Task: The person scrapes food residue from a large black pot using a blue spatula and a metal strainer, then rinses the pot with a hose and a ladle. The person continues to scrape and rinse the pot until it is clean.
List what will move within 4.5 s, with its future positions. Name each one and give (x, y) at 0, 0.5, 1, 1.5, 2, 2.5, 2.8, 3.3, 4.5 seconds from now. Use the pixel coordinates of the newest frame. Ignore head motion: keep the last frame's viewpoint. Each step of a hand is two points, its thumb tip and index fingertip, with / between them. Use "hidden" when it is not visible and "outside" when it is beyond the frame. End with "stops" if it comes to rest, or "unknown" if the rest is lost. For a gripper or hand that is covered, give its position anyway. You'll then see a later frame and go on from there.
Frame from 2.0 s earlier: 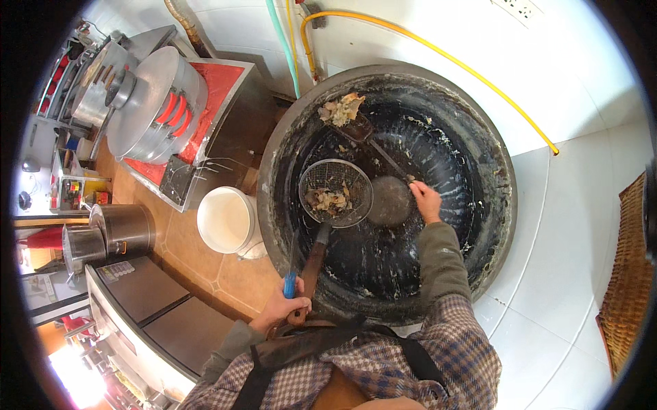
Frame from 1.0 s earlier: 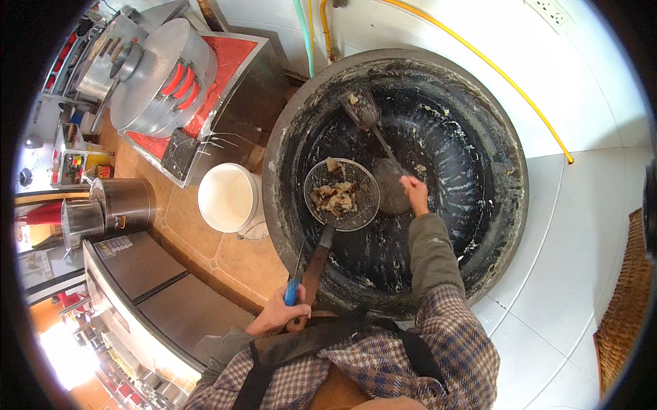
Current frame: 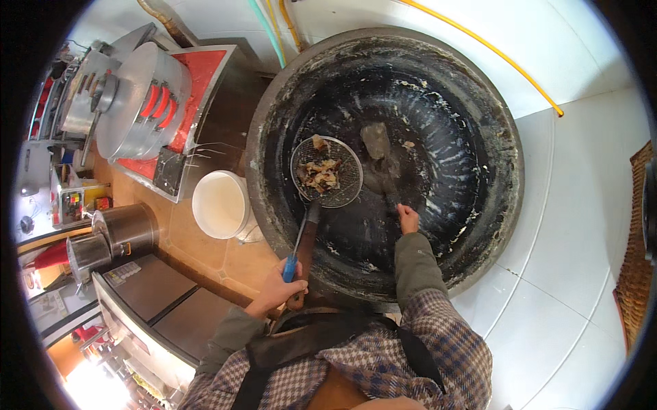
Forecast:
wire mesh strainer with wooden handle: (325, 178) (325, 171) (326, 178) (325, 172) (328, 174) (327, 174) (326, 176) (373, 145) (373, 192)
blue-handled scraper: (292, 259) (287, 253) (286, 264) (286, 251) (282, 252) (284, 251) (286, 258) (276, 235) (119, 121)
long metal spatula: (382, 162) (419, 169) (389, 170) (432, 182) (374, 127) (394, 171) (423, 201) hidden hidden
left hand: (306, 284)/(298, 273) (303, 278)/(295, 266) (299, 286)/(292, 277) (301, 275)/(294, 264) (300, 276)/(292, 266) (301, 274)/(293, 265) (303, 281)/(297, 271) (292, 251)/(285, 237) (128, 129)/(130, 138)
right hand: (399, 205)/(399, 208) (449, 205)/(453, 207) (406, 215)/(407, 218) (460, 213)/(466, 215) (399, 166)/(401, 171) (440, 206)/(445, 205) (445, 234)/(452, 234) (366, 186)/(365, 198) (366, 251)/(366, 261)

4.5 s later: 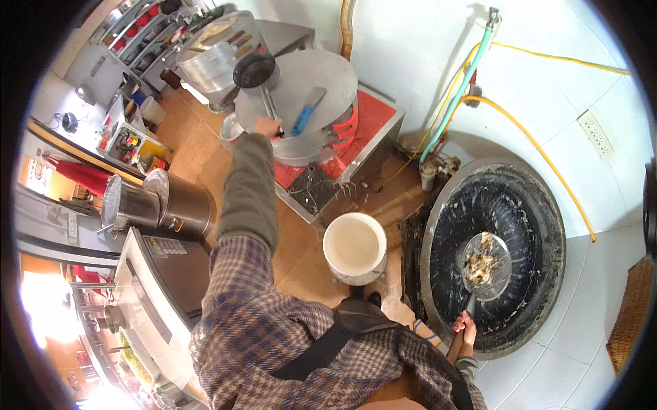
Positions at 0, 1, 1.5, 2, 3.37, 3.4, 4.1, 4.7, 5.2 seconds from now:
wire mesh strainer with wooden handle: (485, 272) (389, 209) (159, 194) (123, 137) (128, 73) (128, 72) (160, 50) (169, 48) (148, 38)
steel saucepan-style ladle: (257, 74) (351, 216) (186, 217) (149, 158) (140, 92) (141, 91) (154, 77) (156, 72) (159, 54)
left hand: (281, 121)/(276, 131) (334, 289)/(335, 278) (200, 263)/(199, 258) (157, 188)/(158, 186) (141, 102)/(140, 104) (141, 101)/(141, 103) (150, 89)/(150, 90) (150, 84)/(151, 85) (148, 71)/(149, 70)
right hand: (466, 311)/(465, 318) (406, 298)/(407, 293) (220, 230)/(220, 232) (173, 149)/(173, 153) (150, 80)/(151, 81) (150, 79)/(151, 80) (174, 63)/(178, 62) (185, 63)/(188, 60) (157, 57)/(161, 57)

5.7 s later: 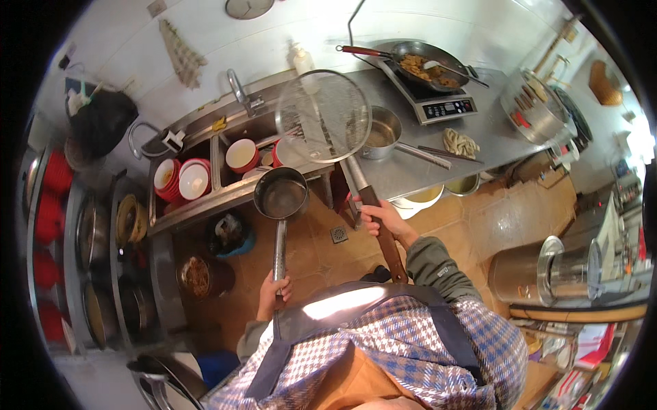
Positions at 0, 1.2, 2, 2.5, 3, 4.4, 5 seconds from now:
wire mesh strainer with wooden handle: (326, 124) outside hidden hidden hidden hidden hidden
steel saucepan-style ladle: (281, 196) (323, 111) (555, 185) (590, 164) (574, 126) (563, 111) (563, 111)
left hand: (284, 282)/(283, 270) (306, 207)/(305, 191) (533, 200)/(533, 201) (575, 173)/(575, 174) (574, 144)/(573, 145) (583, 147)/(578, 146) (560, 87)/(552, 84)
right hand: (361, 208)/(353, 201) (343, 184)/(340, 175) (534, 251)/(532, 248) (565, 258)/(563, 258) (599, 206)/(599, 204) (593, 160)/(591, 158) (585, 130)/(582, 128)

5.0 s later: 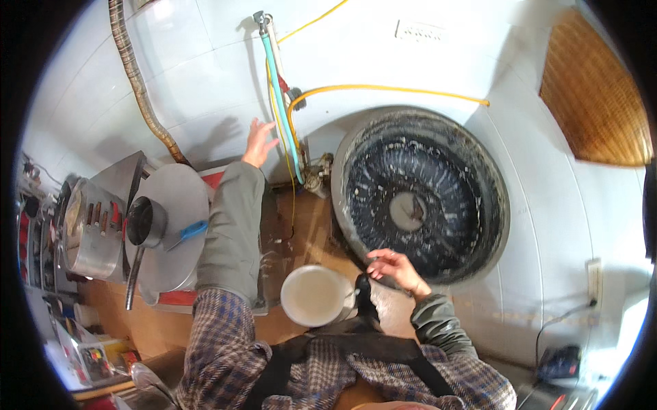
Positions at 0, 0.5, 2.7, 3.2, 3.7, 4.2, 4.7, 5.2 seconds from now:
steel saucepan-style ladle: (146, 224) (146, 224) (146, 224) (146, 224) (146, 224) (146, 224) (143, 227) (344, 186)
green water hose: (281, 108) (288, 86) (353, 144) (304, 180) (307, 164) (339, 152) (339, 186) (344, 226)
left hand: (271, 123)/(257, 120) (307, 82)/(313, 84) unknown
right hand: (376, 266)/(368, 255) (362, 114)/(337, 113) (454, 211)/(450, 214) (401, 258)/(402, 266) (431, 188)/(430, 191) (411, 249)/(410, 254) (390, 256)/(395, 261) (385, 254)/(390, 265)

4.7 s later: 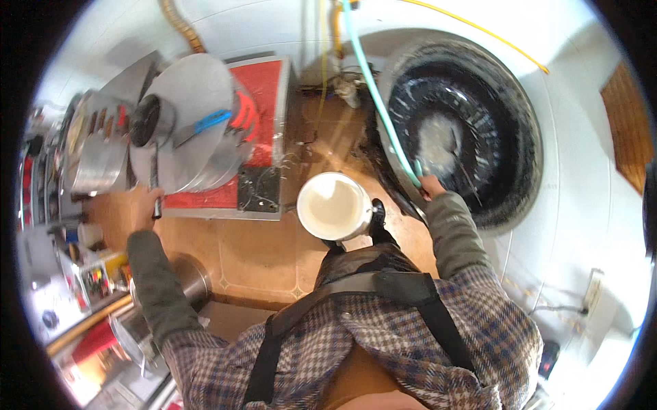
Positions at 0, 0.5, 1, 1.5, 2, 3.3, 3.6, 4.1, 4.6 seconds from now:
long metal spatula: (460, 162) (460, 162) (460, 162) (418, 139) (311, 95) (201, 129) stops
steel saucepan-style ladle: (152, 124) (391, 95) (429, 97) (457, 126) (453, 118) (459, 117) (470, 128) (434, 138) (394, 148)
green water hose: (376, 97) (383, 139) (394, 100) (383, 92) (376, 30) (396, 110) (316, 132) (302, 145) (302, 129)
left hand: (160, 194)/(158, 195) (385, 201)/(380, 182) (441, 182)/(431, 168) (433, 190)/(427, 176) (435, 177)/(430, 164) (437, 178)/(439, 170) (374, 225)/(382, 220) (315, 207)/(309, 208) (308, 188)/(309, 191)
right hand: (417, 181)/(421, 188) (415, 178)/(417, 191) (443, 180)/(447, 181) (510, 175)/(511, 175) (389, 134)/(377, 127) (462, 153)/(460, 157) (476, 162)/(485, 149) (447, 174)/(449, 175) (450, 221)/(440, 207)

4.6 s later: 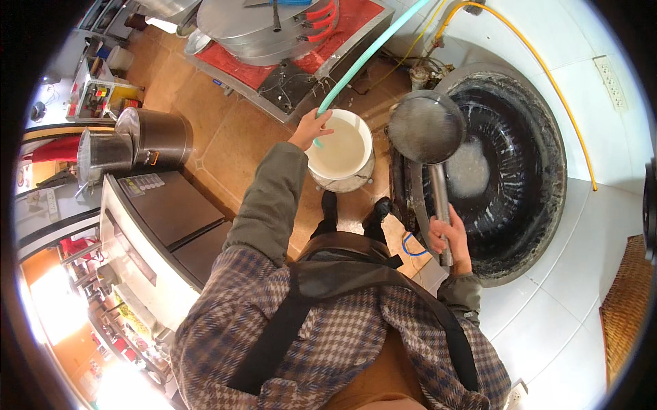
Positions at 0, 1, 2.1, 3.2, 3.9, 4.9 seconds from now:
steel saucepan-style ladle: (427, 131) (408, 129) (470, 148) (453, 138) (470, 167) (397, 133)
right hand: (435, 223)/(433, 206) (425, 216)/(442, 194) (467, 210)/(467, 201) (452, 223)/(471, 204) (459, 197)/(464, 195) (431, 220)/(439, 197)

